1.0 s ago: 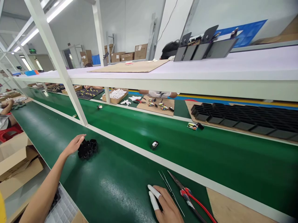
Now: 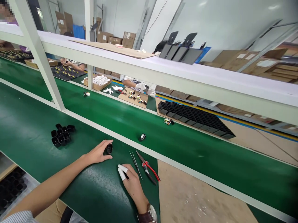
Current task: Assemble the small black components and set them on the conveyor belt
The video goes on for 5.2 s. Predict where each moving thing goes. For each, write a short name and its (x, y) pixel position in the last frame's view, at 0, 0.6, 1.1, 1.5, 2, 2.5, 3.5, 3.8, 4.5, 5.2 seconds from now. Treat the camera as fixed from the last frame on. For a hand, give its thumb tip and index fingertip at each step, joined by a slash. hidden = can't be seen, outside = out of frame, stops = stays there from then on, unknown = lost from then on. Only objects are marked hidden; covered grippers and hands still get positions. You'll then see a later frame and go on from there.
circuit board with white cap: (45, 93) (45, 93) (45, 93) (45, 93) (45, 93) (45, 93) (45, 93) (45, 93) (122, 129) (131, 161)
left hand: (111, 157)/(113, 140) (111, 154)/(112, 139) (101, 136)/(99, 144) (105, 139)/(103, 133) (102, 133)/(100, 140) (102, 134)/(101, 132) (103, 137)/(101, 128) (100, 134)/(101, 136) (113, 129)/(112, 124) (108, 159)/(113, 146)
right hand: (121, 170)/(117, 166) (126, 151)/(125, 145) (121, 153)/(120, 151) (124, 152)/(121, 150) (123, 154)/(119, 151) (121, 155)/(117, 152) (121, 155)/(117, 152) (120, 155)/(117, 153) (121, 154)/(122, 146) (122, 167)/(120, 155)

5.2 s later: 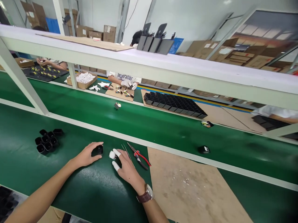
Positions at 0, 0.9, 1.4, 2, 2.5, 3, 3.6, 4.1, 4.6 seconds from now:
black plastic housing: (98, 151) (100, 158) (101, 159) (101, 159) (102, 159) (103, 156) (101, 156) (101, 155) (102, 158)
circuit board with white cap: (113, 155) (93, 152) (82, 151) (82, 152) (87, 149) (91, 149) (92, 149) (93, 150) (93, 152)
left hand: (101, 156)/(104, 143) (102, 164)/(106, 147) (103, 163)/(106, 147) (102, 163)/(107, 149) (103, 165)/(107, 147) (103, 163)/(106, 148) (103, 160)/(105, 154) (104, 160)/(103, 156) (105, 161)/(107, 156)
right hand: (115, 161)/(112, 150) (113, 165)/(112, 155) (109, 165)/(108, 153) (108, 165)/(105, 153) (110, 166)/(105, 159) (120, 159)/(121, 150) (105, 160)/(102, 153) (108, 162)/(103, 153) (125, 158)/(120, 152)

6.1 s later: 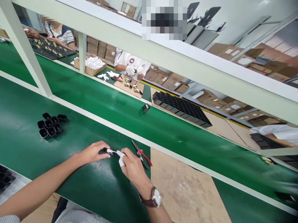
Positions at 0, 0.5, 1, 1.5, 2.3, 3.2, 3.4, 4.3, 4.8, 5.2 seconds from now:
black plastic housing: (107, 151) (107, 152) (107, 152) (107, 153) (107, 151) (116, 150) (122, 149) (120, 112) (184, 137) (184, 137)
black plastic housing: (62, 118) (62, 118) (62, 118) (62, 118) (62, 118) (62, 118) (62, 118) (62, 118) (62, 118) (76, 125)
circuit board with white cap: (110, 151) (109, 152) (109, 152) (109, 152) (110, 151) (118, 150) (123, 148) (121, 110) (184, 136) (184, 136)
metal tweezers: (116, 153) (117, 157) (116, 157) (116, 156) (120, 153) (122, 152) (125, 153) (134, 147) (138, 156) (138, 156)
left hand: (109, 156)/(109, 150) (109, 160)/(114, 144) (109, 160)/(115, 145) (108, 160)/(115, 145) (105, 156)/(113, 147) (108, 156)/(113, 156) (108, 151)/(110, 149) (104, 108)/(101, 103) (94, 130)/(97, 123) (73, 117)/(69, 120)
right hand: (125, 159)/(119, 159) (126, 164)/(120, 165) (125, 163)/(120, 165) (124, 161)/(119, 162) (128, 158)/(122, 153) (122, 154)/(121, 146) (126, 153)/(124, 146) (134, 154)/(129, 148) (128, 155)/(122, 149) (121, 158)/(114, 154)

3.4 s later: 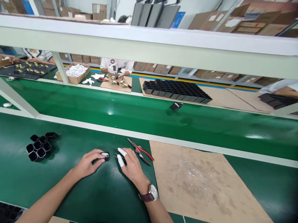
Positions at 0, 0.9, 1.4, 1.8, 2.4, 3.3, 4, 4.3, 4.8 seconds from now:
black plastic housing: (104, 157) (95, 117) (169, 136) stops
black plastic housing: (51, 136) (51, 136) (51, 136) (66, 139) (92, 145) stops
circuit board with white cap: (105, 155) (95, 116) (170, 134) stops
metal tweezers: (116, 157) (126, 146) (131, 156) stops
left hand: (102, 159)/(104, 156) (92, 115)/(88, 111) (84, 140)/(85, 132) (60, 132)/(57, 137) (96, 149)/(94, 134) (99, 149)/(96, 135) (83, 133)/(83, 139) (86, 137)/(83, 131) (91, 138)/(90, 131)
right hand: (121, 156)/(118, 149) (132, 153)/(125, 148) (125, 156)/(117, 152) (117, 162)/(109, 160) (110, 161)/(105, 160) (108, 153)/(105, 150) (101, 163)/(100, 162) (101, 163)/(100, 161) (104, 163)/(100, 160)

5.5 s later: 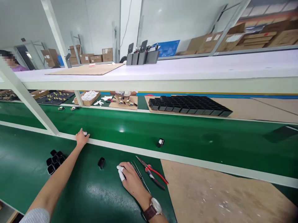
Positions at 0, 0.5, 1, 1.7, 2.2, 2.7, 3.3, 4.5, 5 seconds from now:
black plastic housing: (101, 163) (101, 165) (101, 166) (104, 170) (104, 172) (104, 173) (109, 175) (102, 176) (103, 176)
circuit board with white cap: (85, 133) (121, 169) (114, 171) (96, 170) (95, 172) (97, 172) (99, 170) (96, 171) (96, 172)
left hand: (89, 132)/(84, 126) (117, 166)/(119, 152) (106, 170)/(109, 160) (107, 176)/(107, 159) (107, 176)/(109, 161) (107, 177)/(109, 163) (108, 181)/(111, 163) (110, 183)/(111, 165) (110, 182)/(111, 165)
right hand: (123, 171)/(116, 169) (117, 174)/(118, 160) (124, 174)/(117, 166) (116, 177)/(112, 168) (114, 178)/(108, 171) (112, 179)/(108, 173) (108, 180)/(107, 173) (110, 183)/(104, 174) (112, 184)/(106, 173)

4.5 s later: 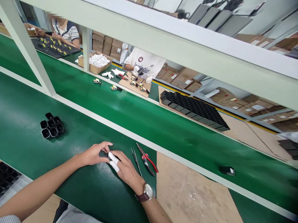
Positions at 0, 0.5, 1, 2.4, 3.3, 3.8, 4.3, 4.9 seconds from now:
black plastic housing: (104, 154) (105, 154) (109, 156) stops
metal tweezers: (136, 161) (136, 161) (134, 153) (119, 163) (118, 161) (118, 161) (118, 163) (130, 160)
left hand: (110, 160)/(114, 145) (110, 159)/(114, 145) (110, 161)/(114, 147) (111, 165)/(116, 153) (112, 166)/(116, 154) (111, 166)/(117, 154) (111, 166)/(117, 153) (106, 158)/(116, 147)
right hand: (111, 162)/(107, 152) (113, 163)/(109, 152) (131, 162)/(132, 153) (130, 174)/(122, 170) (129, 171)/(121, 171) (128, 168)/(119, 166) (129, 172)/(119, 169) (139, 168)/(131, 162)

